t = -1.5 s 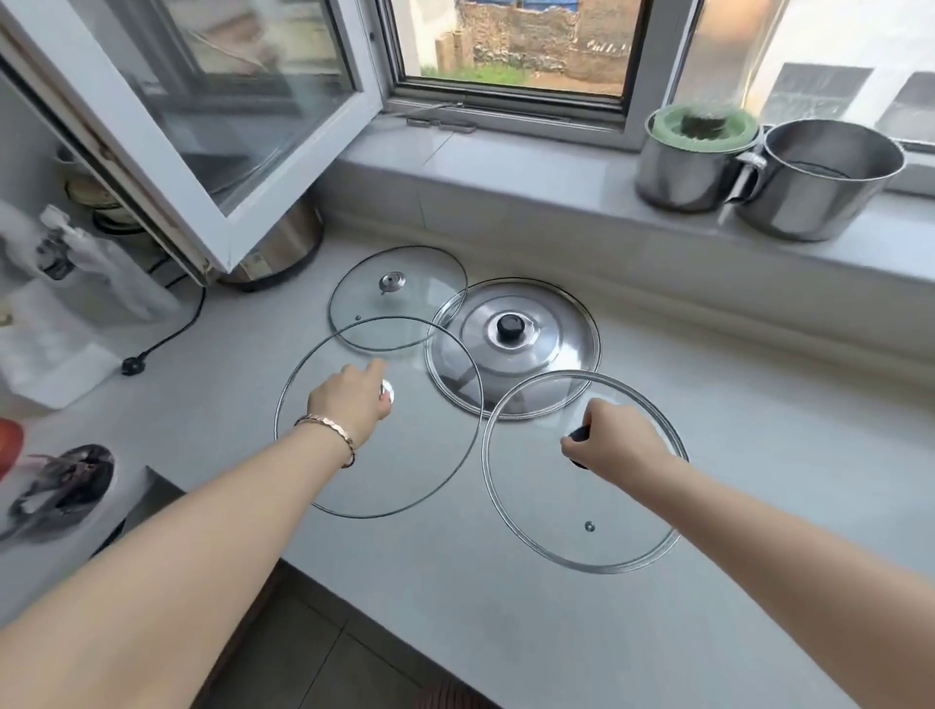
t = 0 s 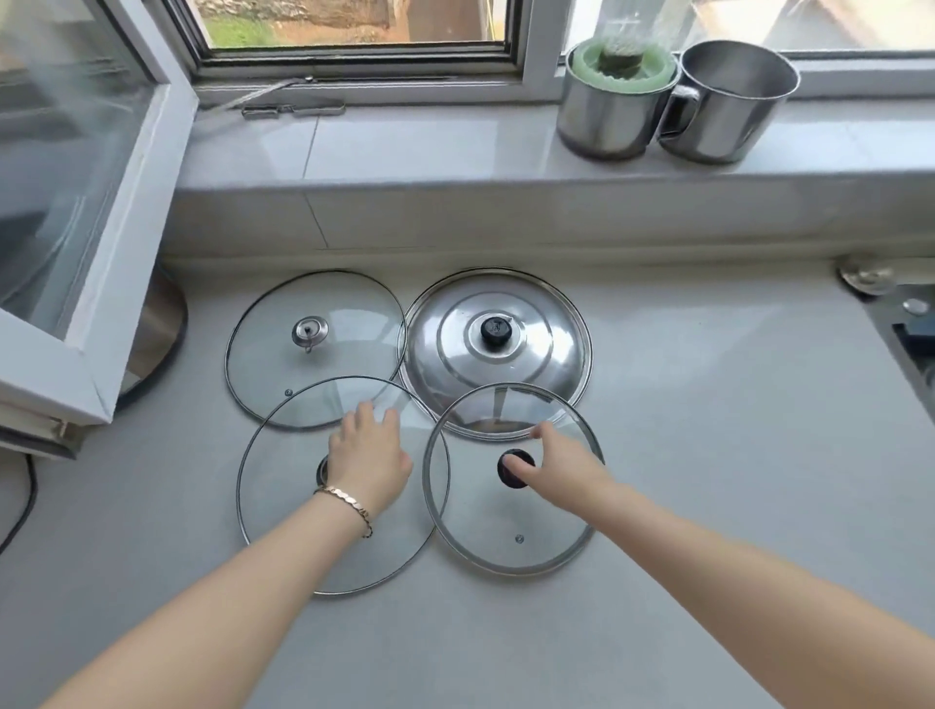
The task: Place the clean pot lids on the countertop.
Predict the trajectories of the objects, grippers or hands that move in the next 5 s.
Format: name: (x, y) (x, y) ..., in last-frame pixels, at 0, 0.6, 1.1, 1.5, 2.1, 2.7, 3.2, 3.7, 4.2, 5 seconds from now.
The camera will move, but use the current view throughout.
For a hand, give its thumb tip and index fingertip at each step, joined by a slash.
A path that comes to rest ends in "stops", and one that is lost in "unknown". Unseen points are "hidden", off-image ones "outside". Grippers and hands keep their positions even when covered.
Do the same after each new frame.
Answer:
domed steel lid with dark knob: hidden outside outside outside outside outside outside outside (550, 403) (433, 383)
wide flat steel lid: hidden hidden hidden hidden outside outside outside outside (787, 404) (691, 400)
left hand: (398, 445)/(389, 417) (834, 396)/(820, 398) outside outside outside outside outside (917, 323)/(887, 305) (509, 371)/(495, 354) (414, 369)/(410, 349)
right hand: (506, 453)/(531, 434) (934, 410)/(923, 418) outside outside outside outside outside outside (776, 384)/(764, 378) (687, 376)/(673, 368)

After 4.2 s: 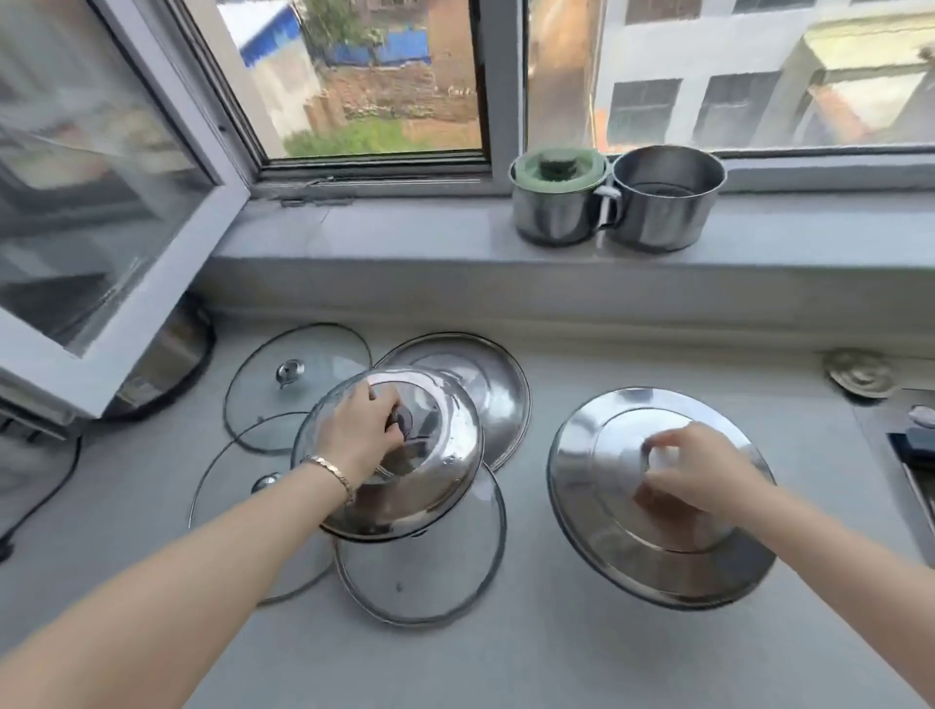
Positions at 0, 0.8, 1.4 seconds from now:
domed steel lid with dark knob: (390, 450) (330, 423) (313, 405)
wide flat steel lid: (662, 494) (554, 473) (538, 474)
left hand: (396, 422)/(392, 406) (342, 412)/(346, 394) (329, 391)/(335, 378)
right hand: (650, 471)/(647, 464) (552, 449)/(548, 439) (538, 450)/(536, 440)

